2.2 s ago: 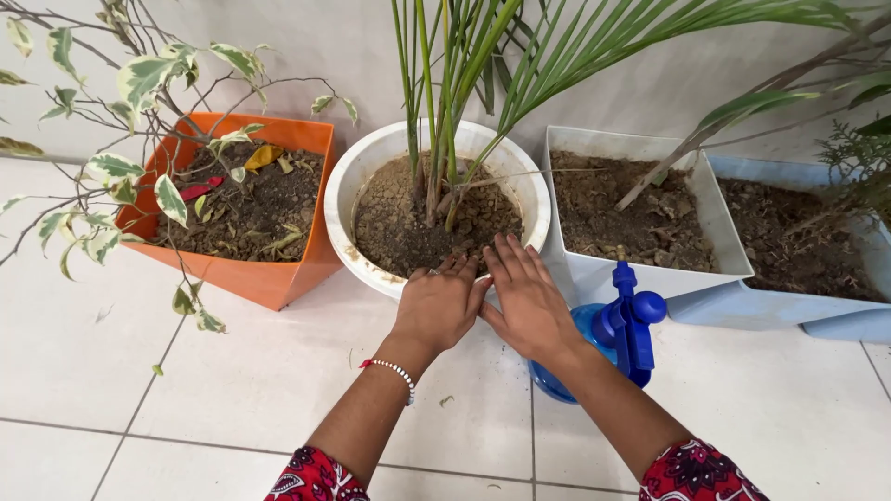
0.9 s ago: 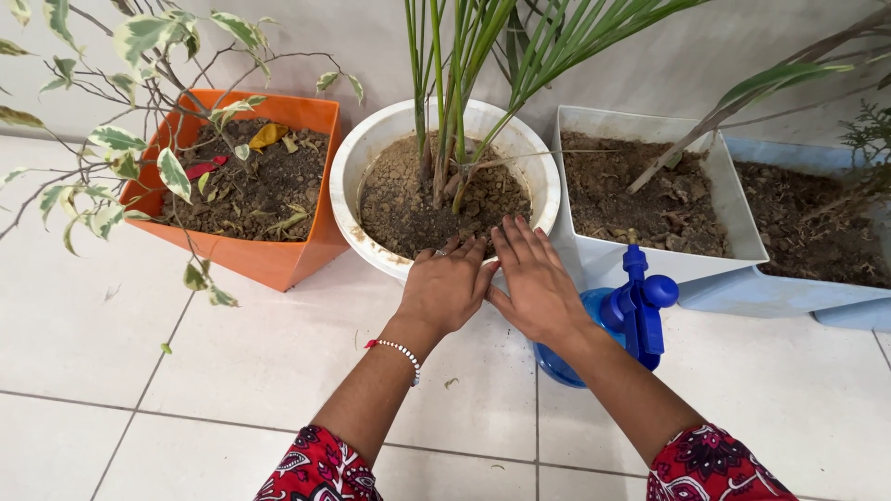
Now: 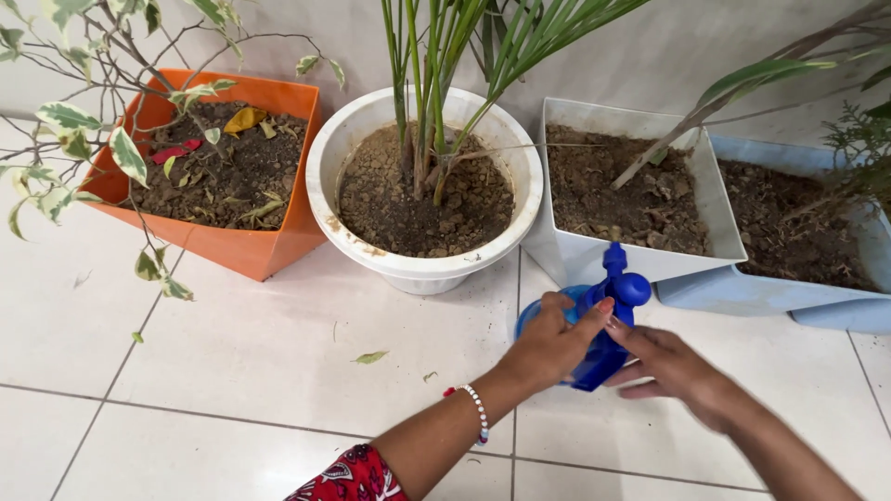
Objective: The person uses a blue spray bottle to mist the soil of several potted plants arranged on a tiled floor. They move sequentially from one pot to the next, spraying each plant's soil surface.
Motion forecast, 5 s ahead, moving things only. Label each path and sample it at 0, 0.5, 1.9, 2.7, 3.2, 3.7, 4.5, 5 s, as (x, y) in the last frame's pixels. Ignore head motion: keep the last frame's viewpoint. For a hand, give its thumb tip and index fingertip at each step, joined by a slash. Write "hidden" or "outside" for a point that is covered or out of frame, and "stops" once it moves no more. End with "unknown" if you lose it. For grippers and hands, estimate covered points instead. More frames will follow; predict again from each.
blue spray bottle: (585, 327) (517, 348) (481, 335) (480, 337) (484, 340) (486, 337) (486, 330) (487, 327)
left hand: (610, 308)/(563, 307) (560, 288)/(506, 276) (510, 283)/(468, 285) (502, 282)/(466, 272) (508, 276)/(473, 275) (505, 281)/(474, 272) (507, 272)/(467, 255) (507, 273)/(470, 255)
right hand: (612, 323)/(607, 347) (567, 294)/(527, 317) (511, 287)/(476, 321) (504, 288)/(473, 313) (507, 287)/(482, 320) (505, 283)/(480, 318) (505, 278)/(484, 305) (507, 284)/(485, 306)

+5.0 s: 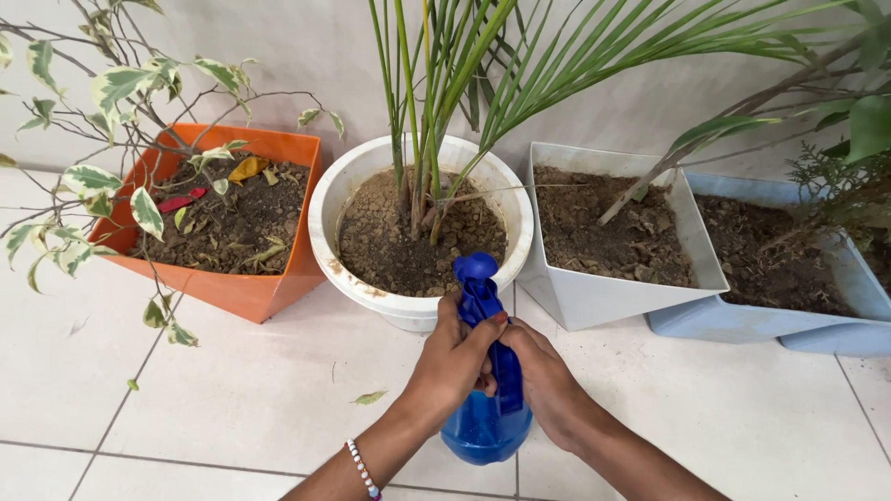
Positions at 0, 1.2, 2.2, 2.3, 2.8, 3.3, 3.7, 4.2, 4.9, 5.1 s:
blue spray bottle: (486, 366) (493, 358) (498, 356) (500, 354) (505, 354) (507, 350) (512, 350) (508, 355) (500, 356) (499, 353)
left hand: (502, 314)/(468, 296) (507, 306)/(472, 287) (519, 305)/(486, 286) (519, 301)/(489, 289) (523, 302)/(491, 286) (526, 304)/(491, 284) (532, 307)/(499, 298) (527, 311)/(492, 294) (519, 311)/(483, 292) (519, 311)/(482, 289)
right hand: (503, 323)/(483, 346) (509, 311)/(486, 340) (518, 311)/(491, 338) (522, 304)/(493, 337) (522, 305)/(495, 333) (524, 311)/(503, 336) (528, 308)/(501, 339) (522, 312)/(496, 341) (519, 310)/(491, 341) (514, 315)/(487, 334)

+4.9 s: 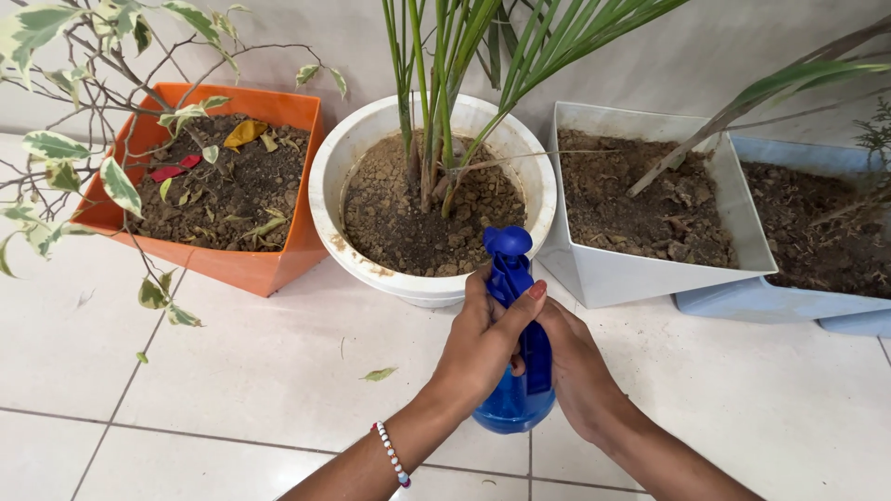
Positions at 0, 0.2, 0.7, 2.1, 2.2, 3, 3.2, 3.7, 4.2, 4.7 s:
blue spray bottle: (517, 338) (515, 335) (515, 342) (295, 333) (295, 332) (308, 332) (316, 313) (307, 334) stops
left hand: (539, 292)/(499, 269) (540, 292)/(497, 266) (538, 289)/(501, 273) (243, 239)/(260, 257) (243, 242)/(259, 258) (270, 239)/(280, 259) (280, 234)/(282, 247) (280, 227)/(287, 225) (270, 239)/(272, 247) (267, 239)/(271, 251)
right hand: (538, 290)/(507, 322) (534, 296)/(503, 314) (533, 289)/(503, 321) (254, 236)/(262, 294) (251, 238)/(262, 297) (286, 245)/(273, 290) (303, 246)/(286, 269) (304, 231)/(283, 254) (297, 241)/(276, 275) (285, 246)/(272, 282)

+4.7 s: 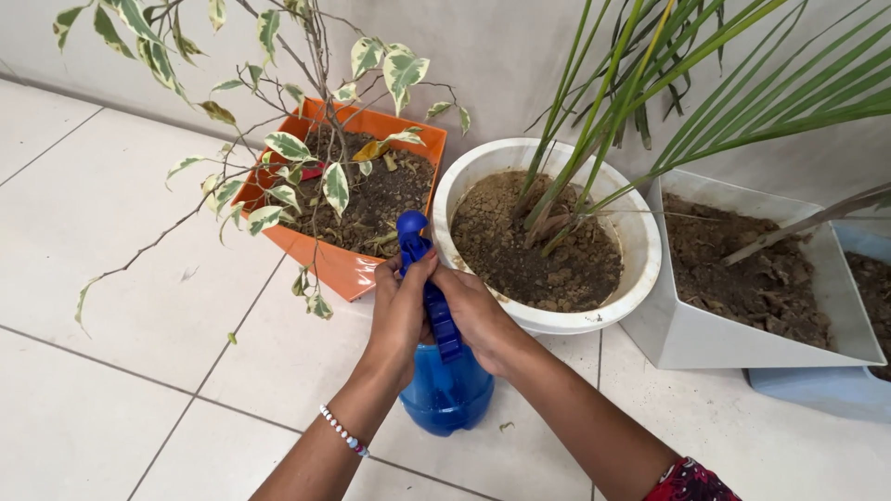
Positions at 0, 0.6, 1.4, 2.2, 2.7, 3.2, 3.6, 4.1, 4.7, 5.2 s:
blue spray bottle: (436, 337) (438, 331) (432, 325) (431, 328) (436, 328) (435, 326) (435, 326) (432, 333) (530, 396) (576, 402)
left hand: (428, 252)/(408, 263) (432, 254)/(411, 262) (432, 258)/(412, 264) (434, 260)/(413, 263) (437, 261)/(419, 265) (432, 261)/(416, 266) (433, 261)/(417, 266) (432, 264)/(413, 267) (569, 322)/(541, 312) (609, 328)/(567, 326)
right hand: (434, 260)/(413, 290) (438, 263)/(415, 289) (438, 267)/(417, 296) (440, 269)/(419, 297) (446, 270)/(425, 297) (443, 269)/(421, 299) (443, 271)/(421, 297) (440, 274)/(416, 299) (576, 328)/(525, 329) (610, 336)/(562, 349)

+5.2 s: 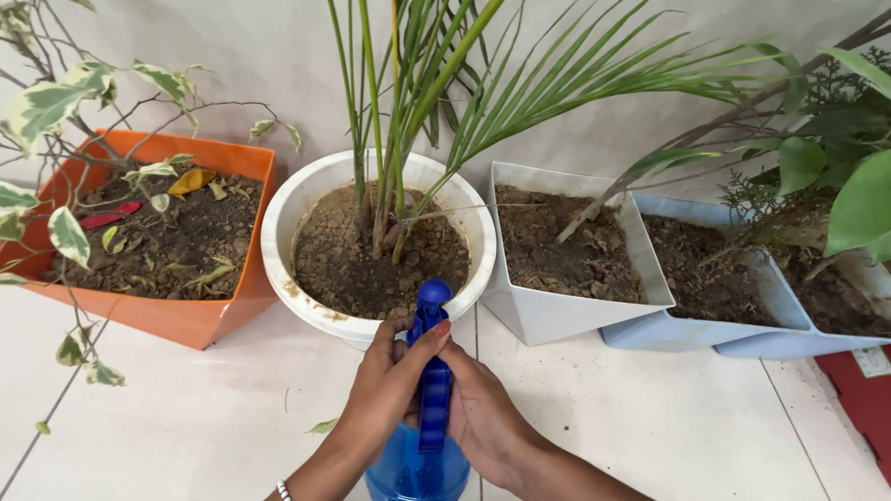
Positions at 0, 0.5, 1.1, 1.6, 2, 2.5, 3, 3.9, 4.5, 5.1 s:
blue spray bottle: (423, 406) (432, 402) (427, 403) (416, 404) (411, 404) (397, 395) (319, 383) (283, 352) (272, 338) (282, 336)
left hand: (440, 326)/(417, 328) (447, 324)/(421, 323) (447, 325)/(419, 318) (436, 323)/(410, 317) (427, 324)/(403, 317) (403, 322)/(385, 313) (316, 307)/(306, 296) (288, 316)/(251, 307) (279, 339)/(248, 307) (290, 335)/(259, 305)
right hand: (444, 333)/(405, 355) (449, 326)/(410, 353) (448, 333)/(417, 356) (438, 330)/(405, 357) (429, 329)/(397, 354) (407, 331)/(379, 349) (323, 315)/(299, 339) (301, 314)/(279, 336) (287, 347)/(269, 338) (301, 343)/(286, 333)

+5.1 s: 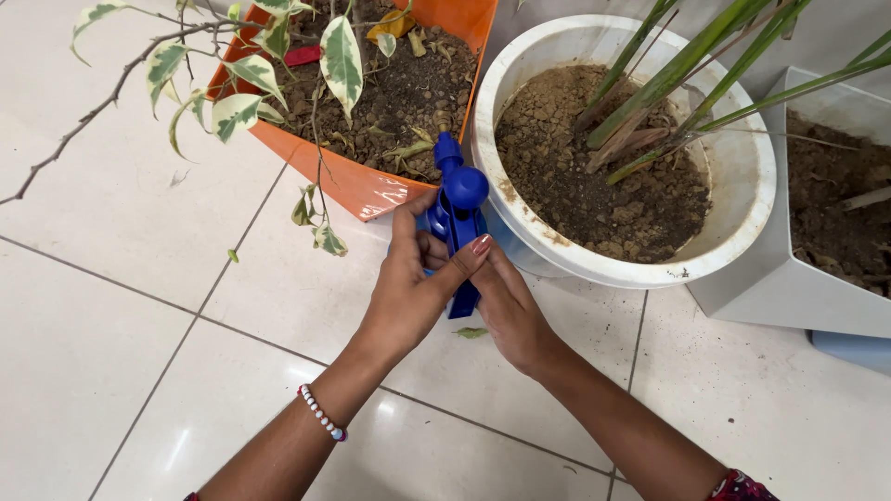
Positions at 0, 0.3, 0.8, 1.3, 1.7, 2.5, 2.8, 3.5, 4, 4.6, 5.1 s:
blue spray bottle: (458, 239) (458, 239) (454, 238) (454, 241) (460, 243) (453, 247) (453, 247) (453, 250) (453, 264) (593, 349) (653, 364)
left hand: (482, 245)/(438, 196) (485, 244)/(441, 203) (480, 238)/(438, 196) (476, 235)/(437, 200) (469, 232)/(439, 201) (467, 225)/(435, 201) (467, 224)/(433, 201) (466, 224)/(434, 203) (466, 228)/(433, 208) (647, 292)/(606, 255) (726, 293)/(643, 260)
right hand: (478, 254)/(451, 235) (487, 245)/(452, 238) (480, 245)/(448, 229) (479, 242)/(442, 224) (474, 245)/(443, 236) (468, 239)/(435, 236) (469, 239)/(438, 238) (465, 239)/(435, 242) (470, 242)/(437, 239) (650, 306)/(592, 293) (711, 305)/(650, 312)

